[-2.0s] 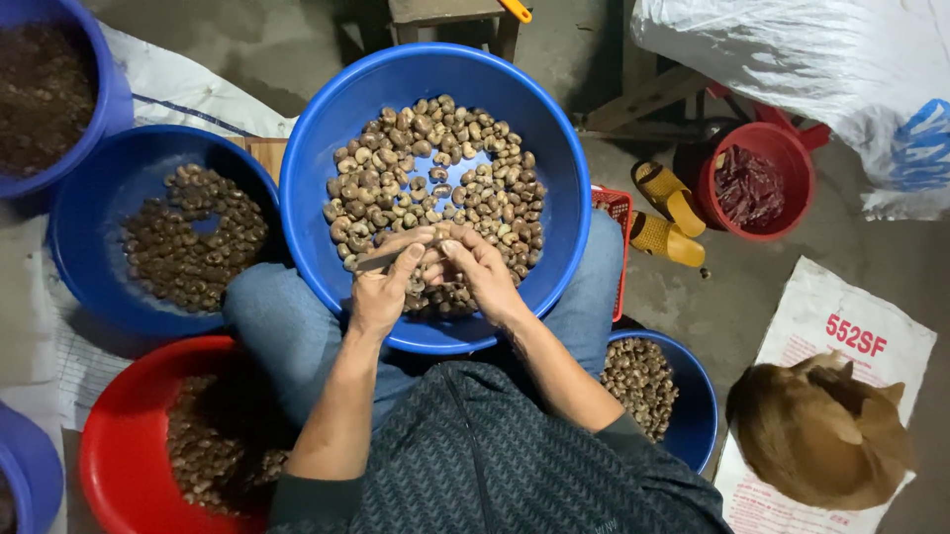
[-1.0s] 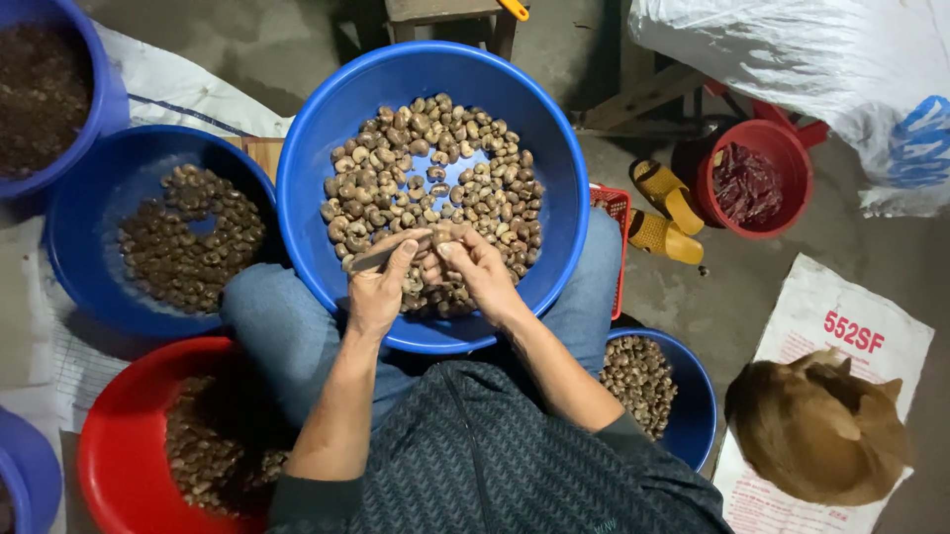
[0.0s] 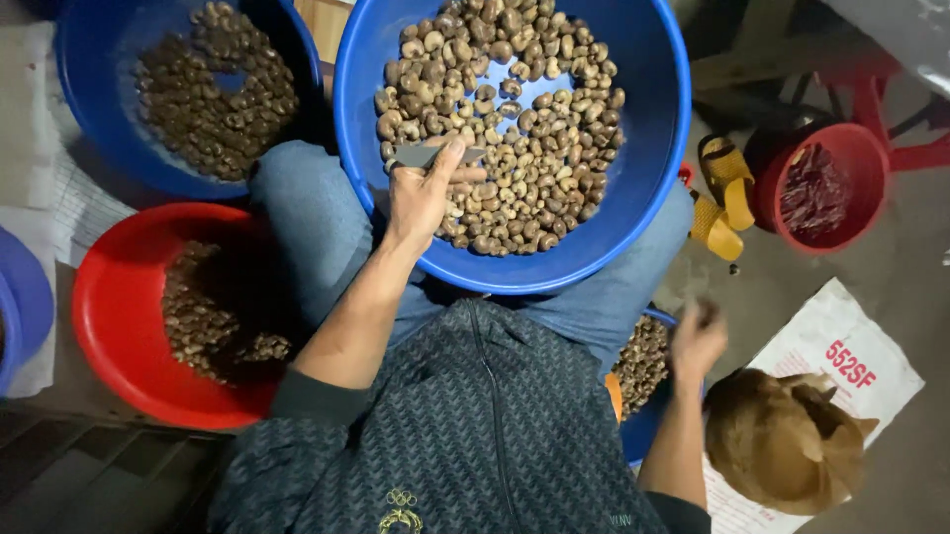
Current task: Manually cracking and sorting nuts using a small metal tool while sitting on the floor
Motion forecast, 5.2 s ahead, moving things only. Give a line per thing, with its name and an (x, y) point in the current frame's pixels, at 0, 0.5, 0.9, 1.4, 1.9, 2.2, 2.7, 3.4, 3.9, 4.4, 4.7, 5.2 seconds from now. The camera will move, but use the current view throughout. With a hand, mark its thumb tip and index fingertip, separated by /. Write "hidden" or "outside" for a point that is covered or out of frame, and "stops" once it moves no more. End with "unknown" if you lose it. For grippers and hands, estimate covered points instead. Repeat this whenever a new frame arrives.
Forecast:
small flat metal blade: (423, 156) (416, 151) (407, 153) (407, 161) (448, 174) (441, 172) stops
left hand: (459, 146)/(467, 144) (449, 136)/(458, 128) (446, 129)/(455, 129) (441, 132)/(455, 122) (486, 164)/(495, 155) (480, 163)/(491, 155) stops
right hand: (690, 299)/(700, 303) (484, 206)/(487, 185) (453, 192)/(446, 177) (466, 185)/(472, 165) (495, 171)/(499, 146) (499, 172)/(502, 149) (501, 177)/(502, 157) (497, 183)/(501, 161) (498, 180)/(500, 164) (502, 178)/(500, 169) (506, 176)/(498, 172) (514, 164)/(497, 170)

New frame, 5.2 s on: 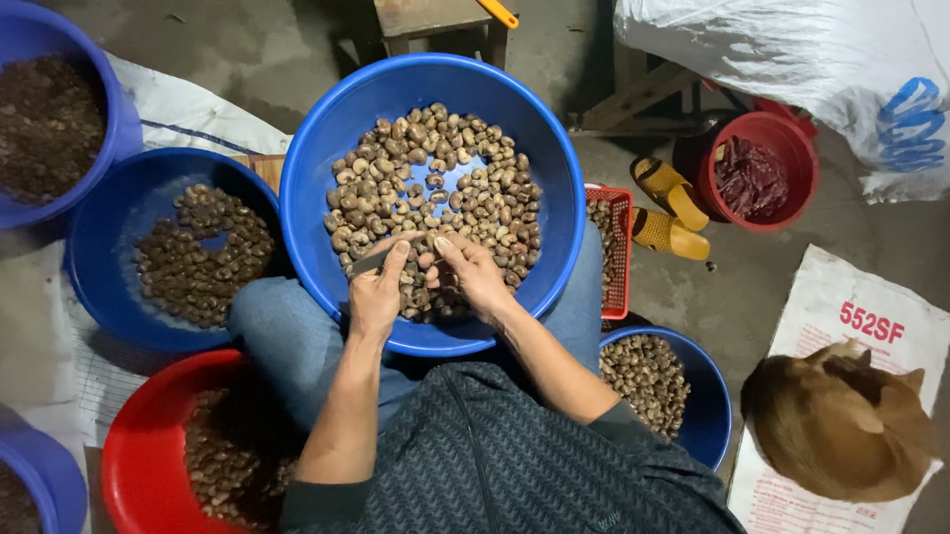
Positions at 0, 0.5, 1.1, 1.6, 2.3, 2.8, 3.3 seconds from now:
right hand: (439, 239)/(428, 248) (436, 244)/(426, 247) (630, 310)/(631, 320) (648, 297)/(659, 298) (447, 300)/(449, 289) (441, 257)/(437, 241) (442, 254)/(437, 235)

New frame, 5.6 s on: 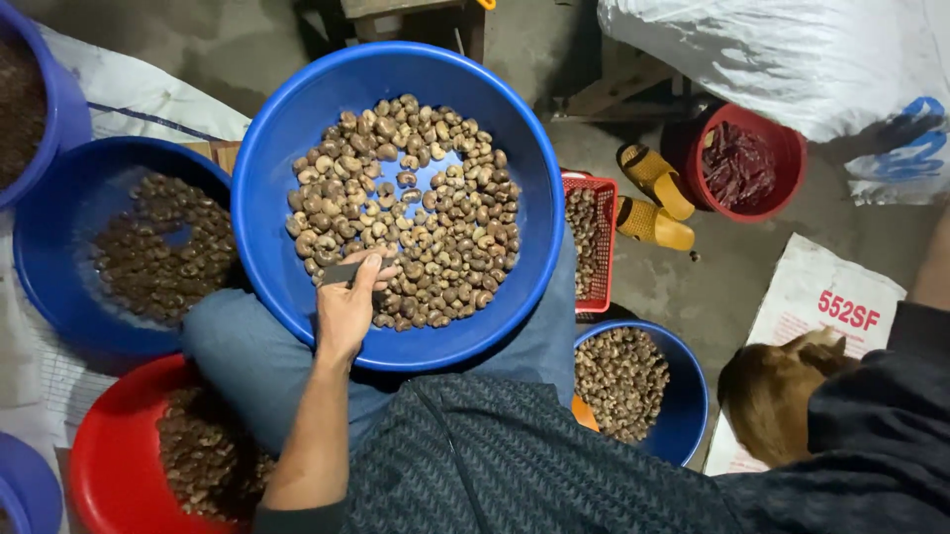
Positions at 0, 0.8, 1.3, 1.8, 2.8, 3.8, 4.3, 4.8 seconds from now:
left hand: (373, 256)/(384, 251) (376, 261)/(385, 250) (353, 244)/(363, 236) (357, 248)/(367, 236) (388, 253)/(400, 242) (379, 255)/(392, 240) stops

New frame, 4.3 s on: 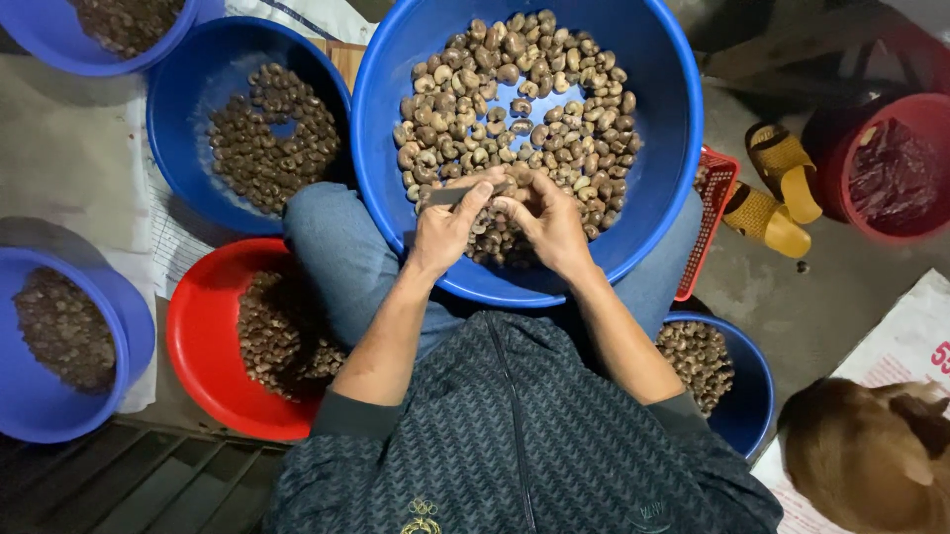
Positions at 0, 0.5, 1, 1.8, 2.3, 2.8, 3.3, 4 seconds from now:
brown cashew nut: (503, 190) (501, 189) (503, 191) (504, 188) (509, 179) (509, 179) (506, 184) (536, 196)
right hand: (499, 204)/(507, 178) (496, 202)/(505, 182) (493, 205)/(504, 170) (502, 201)/(503, 172) (511, 185)/(497, 192) (514, 187)/(507, 178) (513, 191)/(508, 184) (533, 195)/(536, 185)

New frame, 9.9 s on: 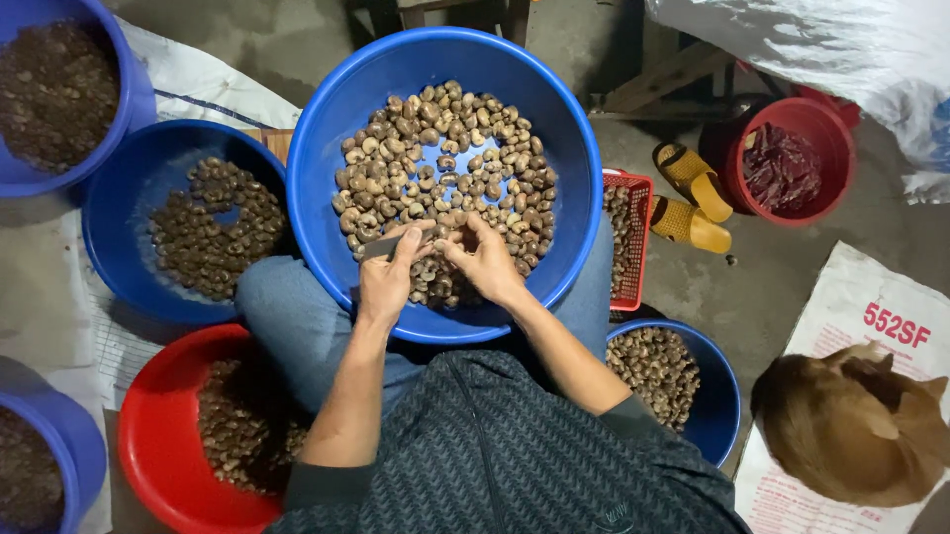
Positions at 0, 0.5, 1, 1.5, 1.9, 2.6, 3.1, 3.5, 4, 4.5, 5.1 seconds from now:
right hand: (439, 247)/(444, 223) (437, 244)/(444, 224) (448, 233)/(444, 223) (445, 236)/(445, 223) (438, 247)/(445, 222) (437, 245)/(444, 226) (450, 235)/(439, 228) (452, 233)/(440, 234) (452, 230)/(443, 235) (445, 238)/(442, 222) (445, 236)/(437, 220)

